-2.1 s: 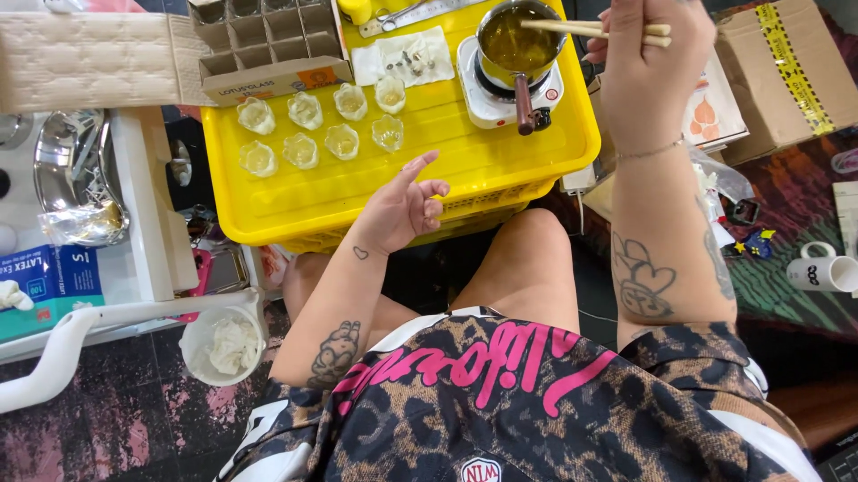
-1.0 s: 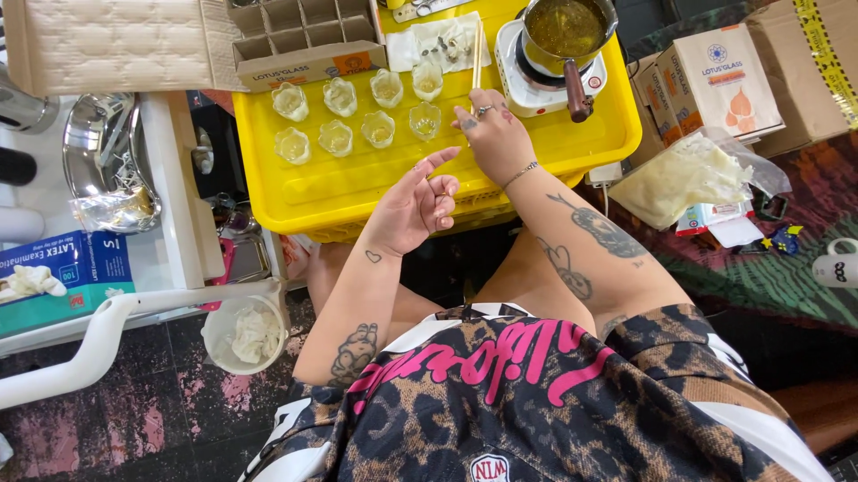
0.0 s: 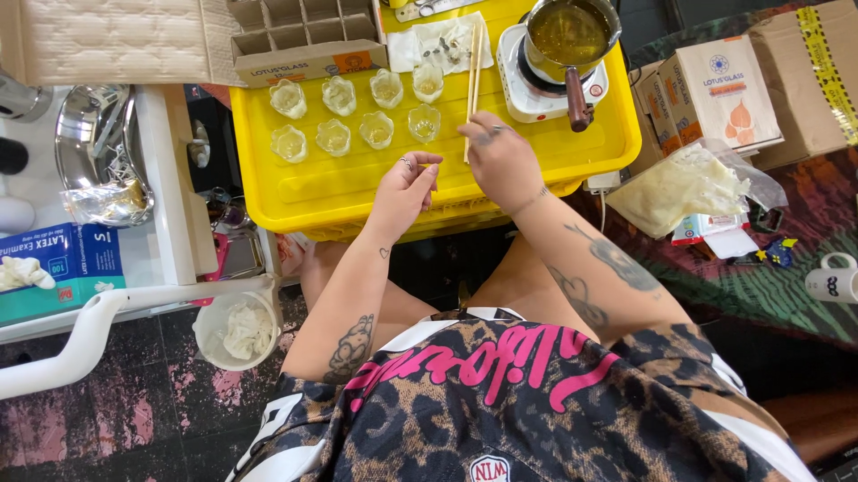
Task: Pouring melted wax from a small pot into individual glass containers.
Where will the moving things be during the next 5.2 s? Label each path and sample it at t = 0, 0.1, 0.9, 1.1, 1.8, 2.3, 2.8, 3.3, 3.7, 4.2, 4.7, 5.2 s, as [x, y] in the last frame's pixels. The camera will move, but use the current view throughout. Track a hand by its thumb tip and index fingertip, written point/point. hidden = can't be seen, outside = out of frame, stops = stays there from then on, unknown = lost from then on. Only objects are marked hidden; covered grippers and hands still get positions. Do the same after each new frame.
small steel pot with brown handle: [570, 33] [570, 33] [570, 33] [572, 36] [570, 34] [565, 33] [558, 26] [525, 21] [497, 25] [503, 29] [502, 36] [501, 44]
small lotus-shaped glass cup: [287, 98] [287, 98] [287, 98] [287, 98] [287, 98] [287, 98] [287, 98] [287, 98] [287, 98] [287, 98] [301, 95] [371, 132]
left hand: [433, 168]/[441, 163] [435, 168]/[441, 163] [440, 172]/[444, 170] [441, 170]/[445, 168] [433, 168]/[441, 168] [430, 169]/[438, 168] [430, 170]/[437, 169] [432, 179]/[440, 177] [346, 157]/[345, 151] [330, 108]/[296, 74] [330, 110]/[297, 82] [402, 153]/[376, 116]
right hand: [476, 147]/[467, 131] [488, 157]/[482, 144] [604, 78]/[554, 97] [585, 77]/[551, 92] [579, 74]/[564, 92] [577, 72]/[565, 92] [576, 65]/[565, 87] [559, 61]/[550, 85] [539, 65]/[530, 92] [543, 75]/[533, 99] [542, 79]/[533, 105] [543, 90]/[535, 114]

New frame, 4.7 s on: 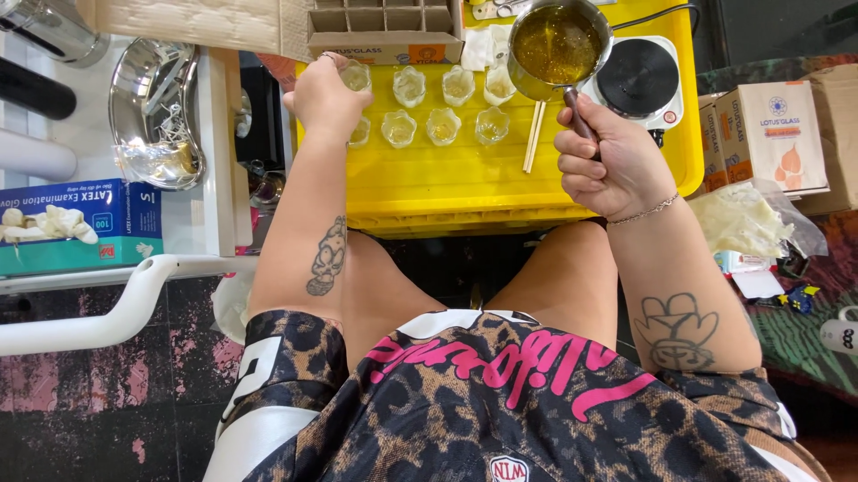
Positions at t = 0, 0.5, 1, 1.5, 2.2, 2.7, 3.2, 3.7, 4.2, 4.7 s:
small steel pot with brown handle: [559, 46] [557, 54] [537, 78] [520, 92] [523, 109] stops
small lotus-shaped glass cup: [354, 76] [428, 119] [443, 151] [459, 135] stops
left hand: [368, 96]/[340, 64] [433, 148]/[414, 108] [461, 176]/[430, 131] [458, 176]/[420, 125] [420, 162]/[407, 159] [430, 147]/[433, 142] stops
right hand: [585, 93]/[572, 118] [584, 105]/[573, 127] [568, 127]/[558, 149] [555, 141]/[545, 164] [555, 159]/[546, 180] [553, 162]/[544, 182] [552, 164]/[540, 183] [549, 165]/[539, 184] [549, 165]/[539, 184] [554, 160]/[545, 180]

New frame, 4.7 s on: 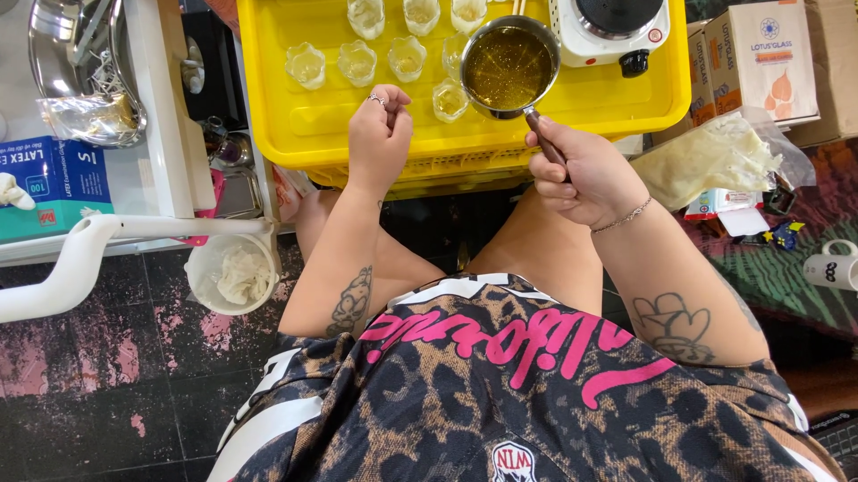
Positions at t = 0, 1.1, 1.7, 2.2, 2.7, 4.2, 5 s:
small steel pot with brown handle: [509, 66] [520, 55] [521, 53] [520, 54] [520, 54] [516, 37] [517, 36]
small lotus-shaped glass cup: [449, 100] [449, 100] [449, 100] [443, 101] [440, 102] [293, 65] [270, 34]
left hand: [404, 108]/[406, 102] [403, 108]/[403, 101] [458, 124]/[416, 64] [452, 121]/[411, 65] [451, 123]/[407, 66] [333, 75]/[255, 19] [299, 50]/[249, 3]
right hand: [549, 120]/[538, 144] [562, 110]/[549, 135] [567, 110]/[553, 135] [567, 109]/[553, 135] [566, 111]/[552, 135] [570, 101]/[555, 126] [571, 102]/[555, 128]

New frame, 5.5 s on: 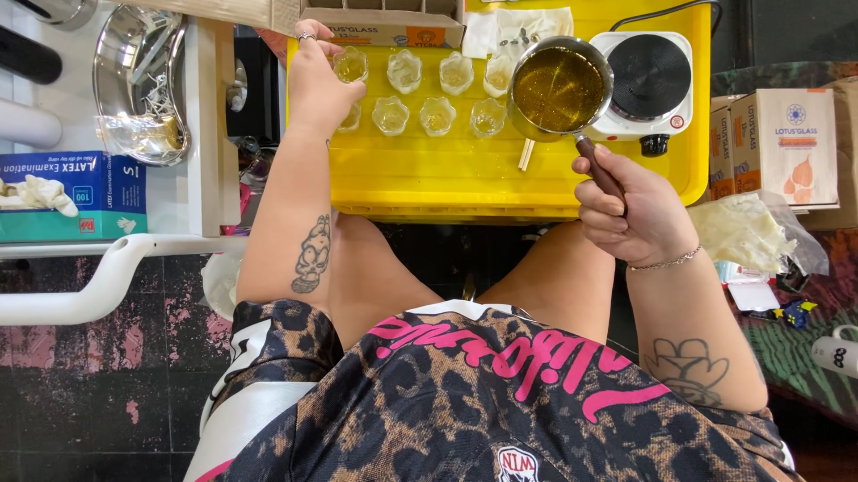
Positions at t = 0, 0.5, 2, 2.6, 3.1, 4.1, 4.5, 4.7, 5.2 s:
small steel pot with brown handle: [560, 87] [561, 89] [544, 94] [558, 90] [561, 91] [556, 101] [541, 112] [535, 117] [534, 118]
small lotus-shaped glass cup: [350, 64] [350, 66] [309, 49] [324, 46] stops
small lotus-shaped glass cup: [404, 71] [404, 71] [404, 71] [404, 71] [405, 67] [457, 144] [461, 139] stops
left hand: [360, 85]/[327, 37] [358, 86]/[327, 32] [331, 67]/[285, 20] [416, 92]/[386, 38] [409, 89]/[384, 36] [466, 162]/[441, 122] [471, 159]/[440, 121] stops
right hand: [605, 149]/[587, 169] [604, 151]/[588, 171] [594, 154]/[578, 175] [603, 152]/[586, 173] [605, 155]/[589, 174] [598, 160]/[583, 181] [579, 171]/[566, 190] [573, 174]/[560, 192] [569, 172]/[556, 192]

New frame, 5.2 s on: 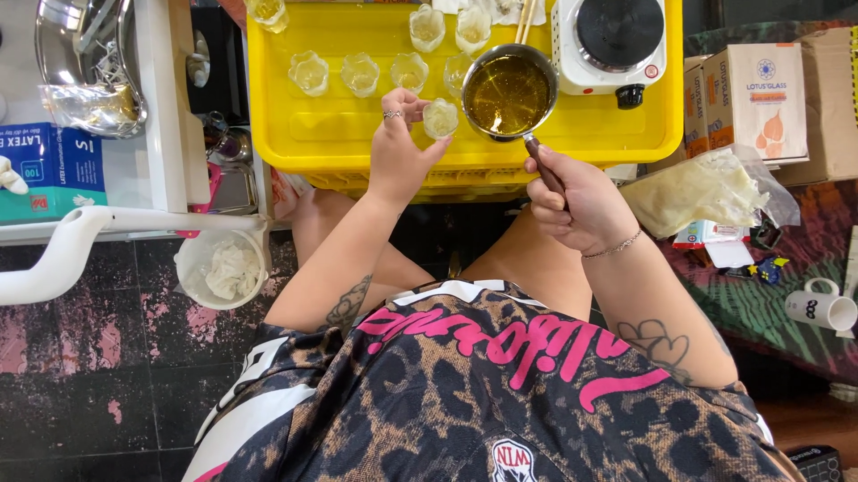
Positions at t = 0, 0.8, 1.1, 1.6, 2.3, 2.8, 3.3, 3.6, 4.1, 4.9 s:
small steel pot with brown handle: [509, 91] [519, 80] [521, 76] [523, 71] [522, 68] [521, 69] [520, 73] [522, 68] stops
small lotus-shaped glass cup: [440, 118] [453, 111] [457, 108] [457, 107] [456, 106] [455, 105] [449, 101] [414, 83] [309, 13] [305, 18]
left hand: [450, 137]/[412, 98] [466, 133]/[422, 84] [469, 129]/[424, 84] [471, 127]/[424, 85] [470, 126]/[423, 86] [468, 124]/[421, 84] [462, 119]/[416, 87] [428, 102]/[376, 65] [324, 31]/outside [315, 44]/[285, 1]
right hand: [547, 149]/[535, 170] [553, 145]/[540, 164] [553, 143]/[540, 162] [554, 140]/[541, 160] [554, 138]/[540, 159] [558, 137]/[544, 157] [564, 134]/[549, 155] [570, 131]/[555, 153] stops

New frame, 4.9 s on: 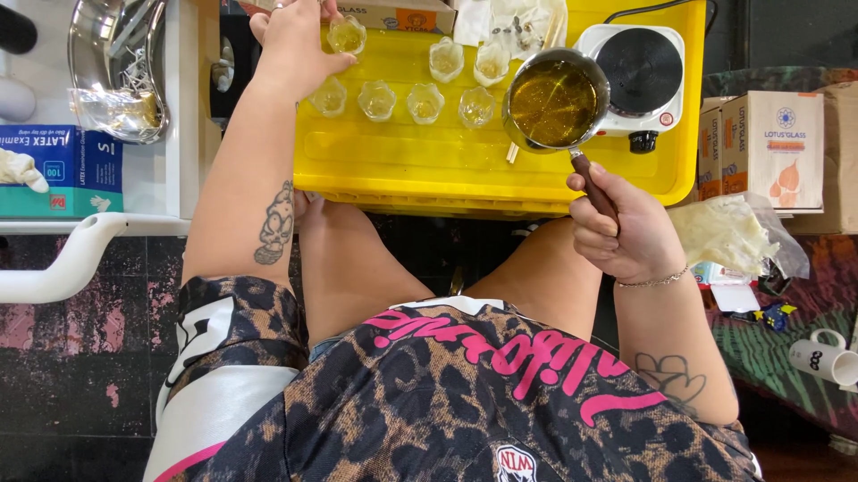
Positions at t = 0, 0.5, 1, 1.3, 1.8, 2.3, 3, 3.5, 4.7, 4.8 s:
small steel pot with brown handle: [556, 100] [558, 101] [558, 101] [557, 101] [555, 103] [562, 101] [575, 98] [569, 98] [531, 114] [533, 114]
small lotus-shaped glass cup: [346, 36] [341, 31] [338, 44] [337, 47] [335, 52] [341, 49] [350, 42] stops
small lotus-shaped glass cup: [445, 60] [445, 60] [445, 60] [445, 60] [445, 60] [445, 60] [454, 60] [440, 78] [456, 134] [463, 132]
left hand: [351, 61]/[329, 18] [347, 56]/[323, 19] [336, 65]/[317, 16] [333, 72]/[324, 17] [324, 77]/[329, 21] [399, 53]/[399, 8] [442, 87]/[449, 23] [442, 103]/[429, 38] [460, 156]/[434, 108] [466, 155]/[437, 104]
right hand: [598, 168]/[580, 187] [600, 169]/[582, 187] [600, 168]/[581, 187] [599, 170]/[581, 187] [599, 170]/[581, 188] [603, 169]/[585, 186] [612, 167]/[594, 185] [606, 166]/[587, 185] [568, 176]/[552, 194] [569, 177]/[553, 194]

